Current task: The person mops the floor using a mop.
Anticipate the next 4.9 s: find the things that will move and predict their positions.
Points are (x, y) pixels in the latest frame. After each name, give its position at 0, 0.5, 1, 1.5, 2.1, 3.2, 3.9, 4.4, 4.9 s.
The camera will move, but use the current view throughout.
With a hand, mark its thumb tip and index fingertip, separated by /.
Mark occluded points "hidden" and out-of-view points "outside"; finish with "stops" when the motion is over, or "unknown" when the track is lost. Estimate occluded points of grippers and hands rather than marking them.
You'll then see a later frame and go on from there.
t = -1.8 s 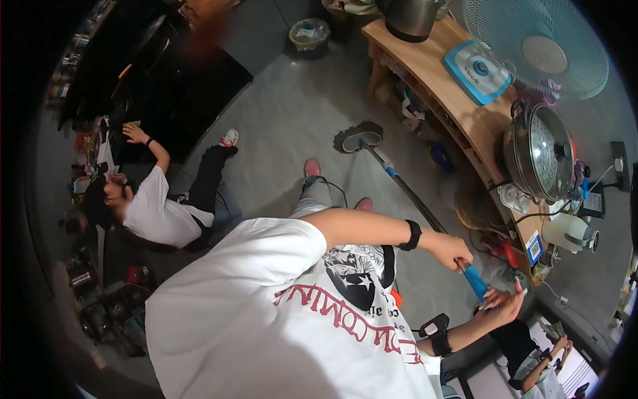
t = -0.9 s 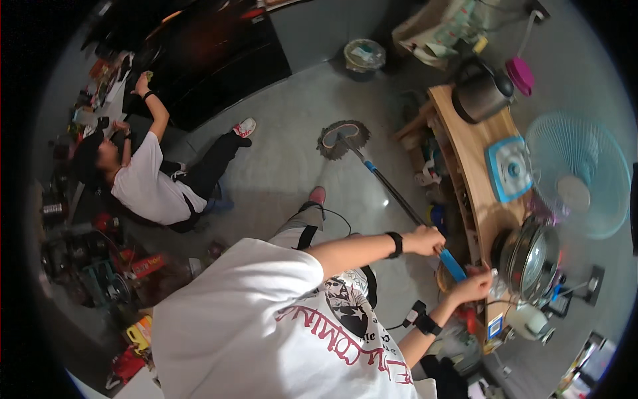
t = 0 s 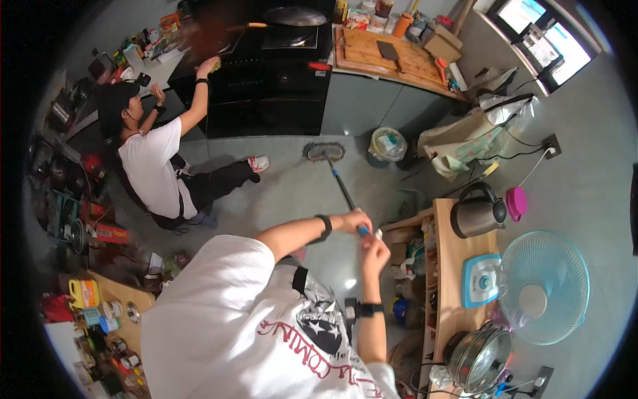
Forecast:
mop with blue-grip handle: (342, 188) (365, 294) (364, 273) (358, 200) (355, 173) (353, 250) (349, 157) (363, 219) (381, 333)
left hand: (365, 232)/(369, 230) (365, 358)/(367, 349) (366, 325)/(372, 322) (373, 248)/(378, 243) (360, 212)/(364, 210) (356, 305)/(366, 303) (362, 192)/(368, 188) (374, 267)/(383, 267) (379, 397)/(392, 398)
right hand: (373, 238)/(363, 240) (398, 378)/(381, 377) (379, 345)/(368, 350) (378, 252)/(367, 259) (361, 209)/(352, 219) (368, 321)/(356, 332) (360, 184)/(352, 195) (385, 276)/(374, 287) outside

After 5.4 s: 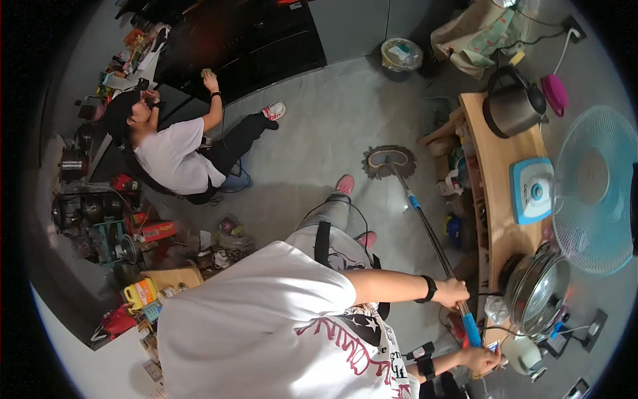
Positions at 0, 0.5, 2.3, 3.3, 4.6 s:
mop with blue-grip handle: (426, 222) (371, 107) (423, 270) (393, 152) (438, 291)
left hand: (453, 303)/(456, 299) (406, 149)/(411, 146) (421, 313)/(429, 315) (392, 176)/(403, 167) (439, 327)/(448, 325)
right hand: (501, 357)/(497, 345) (447, 147)/(435, 144) (458, 383)/(455, 373) (390, 214)/(383, 227) outside/(477, 391)

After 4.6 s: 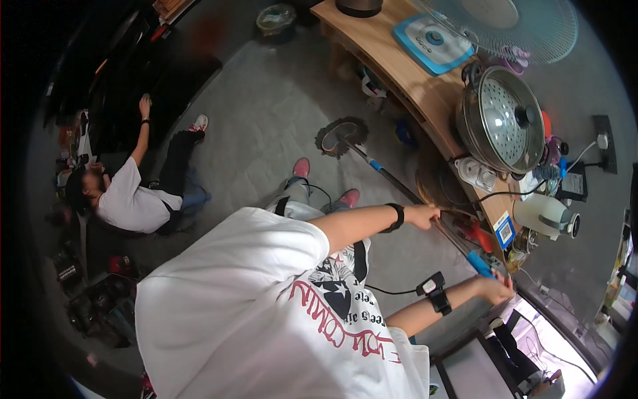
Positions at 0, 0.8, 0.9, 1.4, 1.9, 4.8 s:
mop with blue-grip handle: (397, 184) (237, 100) (234, 108) (326, 148) (402, 214) (404, 196)
left hand: (426, 223)/(435, 218) (266, 120)/(269, 111) (262, 126)/(265, 115) (354, 178)/(365, 166) (418, 248)/(424, 247) (415, 223)/(420, 218)
right hand: (512, 288)/(509, 275) (227, 146)/(231, 142) (220, 164)/(228, 161) (396, 230)/(388, 226) (487, 331)/(484, 314) unknown

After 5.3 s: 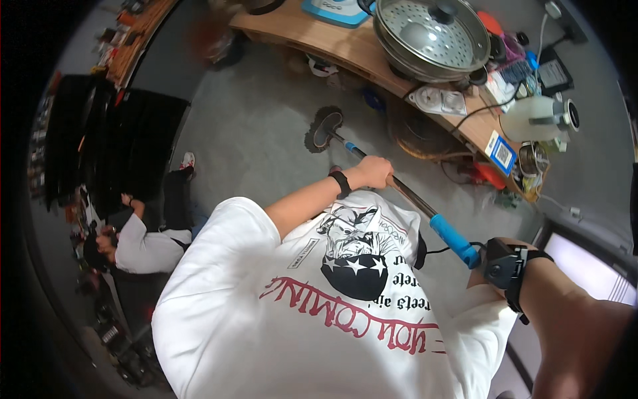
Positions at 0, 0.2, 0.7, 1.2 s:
mop with blue-grip handle: (361, 155) (361, 156) (375, 157) (432, 176)
left hand: (384, 180)/(387, 177) (383, 179)/(385, 177) (399, 180)/(402, 175) (437, 197)/(439, 193)

